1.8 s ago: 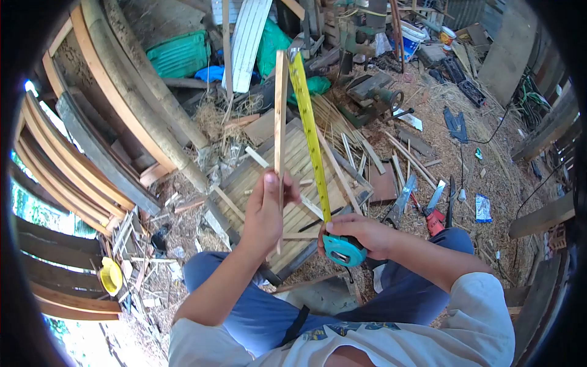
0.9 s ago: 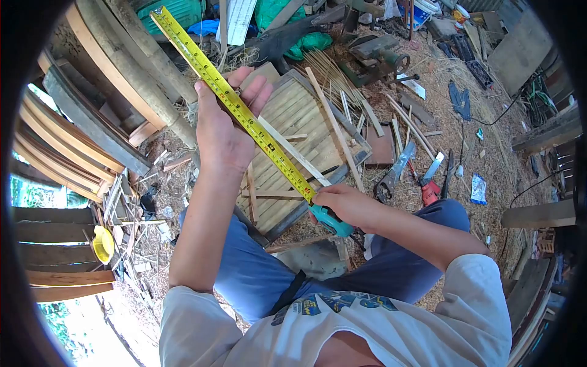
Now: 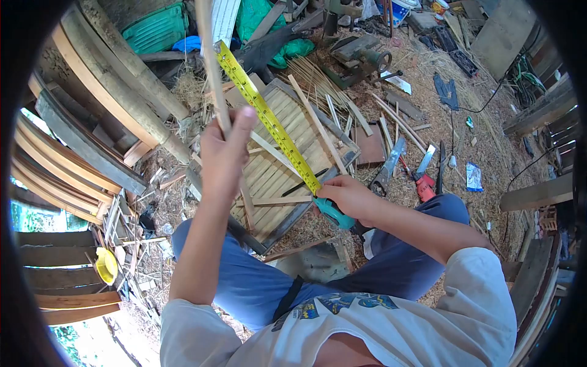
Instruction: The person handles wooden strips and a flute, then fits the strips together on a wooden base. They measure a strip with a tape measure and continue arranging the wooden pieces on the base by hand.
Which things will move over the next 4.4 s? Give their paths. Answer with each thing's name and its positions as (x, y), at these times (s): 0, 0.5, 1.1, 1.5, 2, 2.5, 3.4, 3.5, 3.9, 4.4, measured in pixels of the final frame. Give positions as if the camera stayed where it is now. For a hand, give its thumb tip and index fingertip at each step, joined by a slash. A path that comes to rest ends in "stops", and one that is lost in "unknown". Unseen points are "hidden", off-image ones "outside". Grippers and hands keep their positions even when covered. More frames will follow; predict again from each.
teal and pink tape measure: (335, 213) (321, 184) (326, 187) (325, 195) (328, 201) (388, 146) (405, 192) (401, 199) (399, 201) (397, 205)
long wooden strip with holes: (221, 110) (200, 92) (129, 127) (113, 139) (122, 134) (203, 136) (375, 135) (388, 137) (364, 161) (356, 163)
hand saw: (388, 167) (388, 167) (388, 167) (388, 167) (388, 167) (388, 167) (388, 167) (388, 167) (416, 140) (420, 133)
left hand: (244, 108)/(246, 121) (220, 99)/(225, 112) (150, 100)/(157, 109) (121, 119)/(128, 127) (134, 115)/(141, 125) (201, 120)/(215, 128) (391, 142)/(389, 136) (402, 146)/(398, 138) (374, 155)/(369, 149) (364, 162)/(359, 154)
right hand: (317, 193)/(314, 204) (306, 203)/(313, 186) (310, 203)/(316, 183) (314, 210)/(315, 190) (321, 190)/(319, 190) (409, 110)/(375, 131) (399, 191)/(408, 186) (397, 192)/(405, 189) (382, 194)/(389, 193) (406, 181)/(411, 179)

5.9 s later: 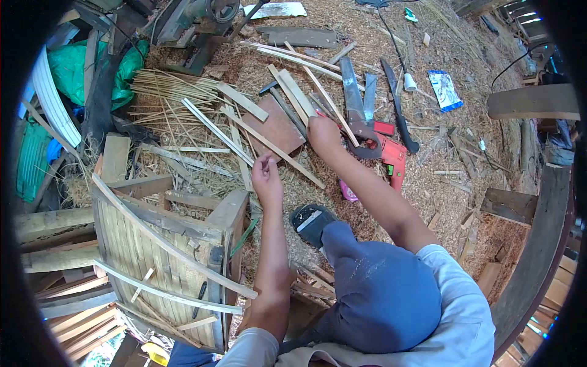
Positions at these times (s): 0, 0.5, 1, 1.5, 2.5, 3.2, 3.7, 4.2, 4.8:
wide flat wooden strip: (299, 95) (301, 95) (358, 121) hidden (137, 358) (137, 366) outside (142, 364) (140, 359)
short thin wooden strip: (139, 318) (139, 318) (139, 318) (139, 318) (141, 320) (103, 341) (116, 354) stops
left hand: (270, 158)/(271, 154) (276, 162)/(277, 157) (326, 162)/(328, 150) unknown
right hand: (312, 126)/(313, 127) (315, 124)/(315, 126) (398, 148)/(381, 152) unknown

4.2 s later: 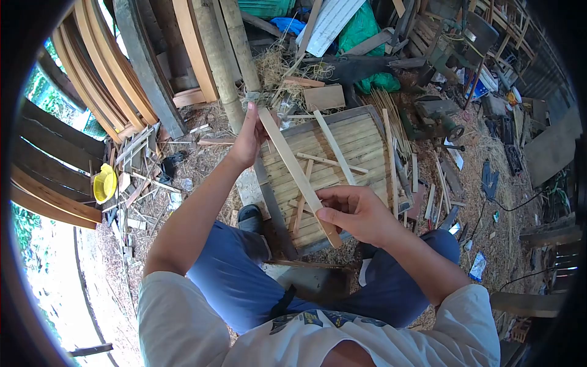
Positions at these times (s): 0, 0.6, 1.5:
wide flat wooden strip: (300, 177) (303, 175) (280, 170)
left hand: (248, 100)/(267, 130) (263, 99)/(271, 128) (252, 94)/(253, 115)
right hand: (319, 212)/(311, 199) (321, 207)/(314, 195) (335, 187)/(331, 179)

